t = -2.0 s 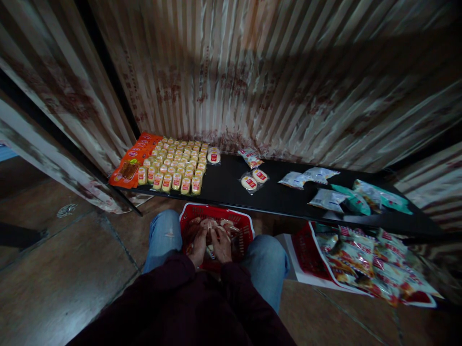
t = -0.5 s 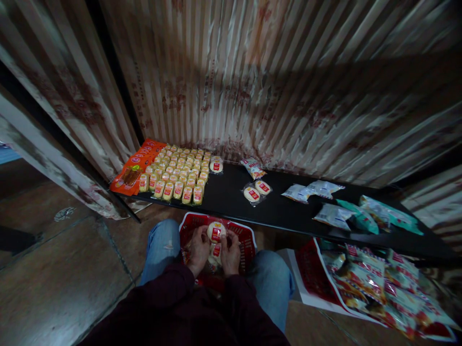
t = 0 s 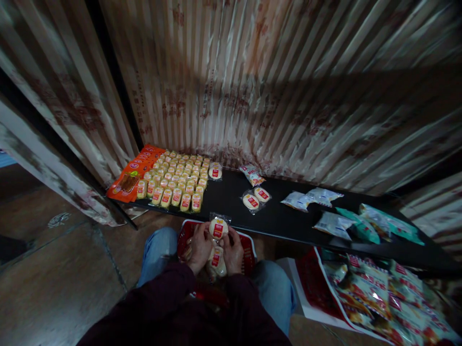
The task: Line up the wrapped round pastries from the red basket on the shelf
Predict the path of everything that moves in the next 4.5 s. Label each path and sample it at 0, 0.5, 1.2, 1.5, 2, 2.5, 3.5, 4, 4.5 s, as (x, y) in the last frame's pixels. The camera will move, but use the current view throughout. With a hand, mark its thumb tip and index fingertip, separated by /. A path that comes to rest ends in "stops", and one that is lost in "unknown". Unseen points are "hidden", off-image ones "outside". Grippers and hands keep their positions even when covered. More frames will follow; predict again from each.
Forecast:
wrapped round white pastry with red label: (219, 228) (220, 217) (219, 201) (219, 196) (219, 190) (218, 184) (217, 177) stops
left hand: (206, 233)/(212, 226) (209, 224)/(213, 215) (214, 211)/(216, 202) (216, 207)/(217, 199) (217, 198)/(218, 192) (217, 191)/(218, 187) (218, 187)/(218, 182) stops
right hand: (226, 234)/(226, 228) (228, 222)/(228, 217) (226, 205)/(226, 201) (227, 200)/(227, 197) (226, 193)/(226, 190) (225, 187)/(225, 185) (223, 180)/(223, 178) stops

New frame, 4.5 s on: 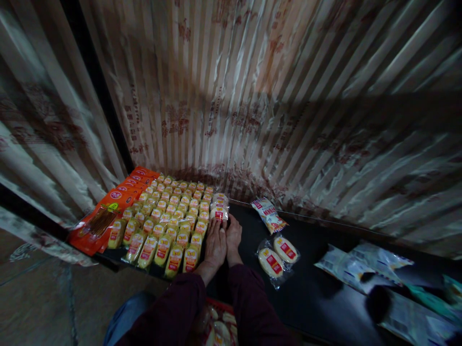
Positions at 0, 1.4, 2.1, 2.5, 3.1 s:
left hand: (221, 230)/(220, 221) (220, 233)/(220, 219) (220, 236)/(221, 222) (221, 252)/(224, 240) (214, 297)/(222, 279)
right hand: (226, 221)/(228, 216) (232, 205)/(229, 203) (234, 217)/(234, 213) (229, 240)/(224, 233) (221, 286)/(213, 274)

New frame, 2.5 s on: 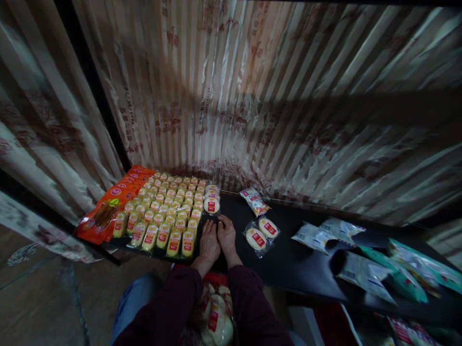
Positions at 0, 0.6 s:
left hand: (215, 233)/(217, 224) (210, 268)/(216, 254)
right hand: (221, 223)/(217, 219) (216, 259)/(208, 250)

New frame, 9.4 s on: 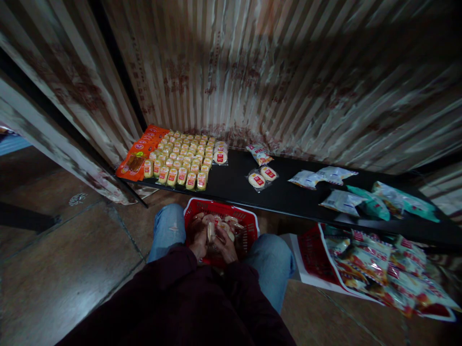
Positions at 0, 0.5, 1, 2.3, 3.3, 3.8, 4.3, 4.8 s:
wrapped round white pastry with red label: (211, 232) (215, 231) (216, 226) (224, 199) (226, 183) (225, 176) (225, 171) (224, 166)
left hand: (209, 223)/(212, 229) (212, 227)/(209, 228) (211, 225)/(207, 224) (214, 203)/(215, 200) (216, 190)/(220, 184) (219, 188)/(222, 180) (221, 185)/(223, 175) (222, 179)/(223, 170)

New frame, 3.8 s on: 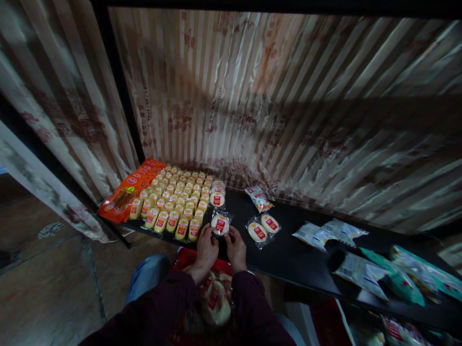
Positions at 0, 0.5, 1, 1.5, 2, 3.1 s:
wrapped round white pastry with red label: (220, 224) (220, 217) (220, 211) (218, 207) stops
left hand: (212, 240)/(216, 229) (214, 235)/(217, 223) (216, 228)/(218, 216) (217, 226)/(219, 214) (218, 225)/(221, 212) (216, 230)/(221, 220)
right hand: (227, 234)/(227, 227) (226, 225)/(228, 220) (226, 219)/(228, 215) (225, 214)/(226, 212) (224, 211)/(224, 209) (224, 218)/(225, 213)

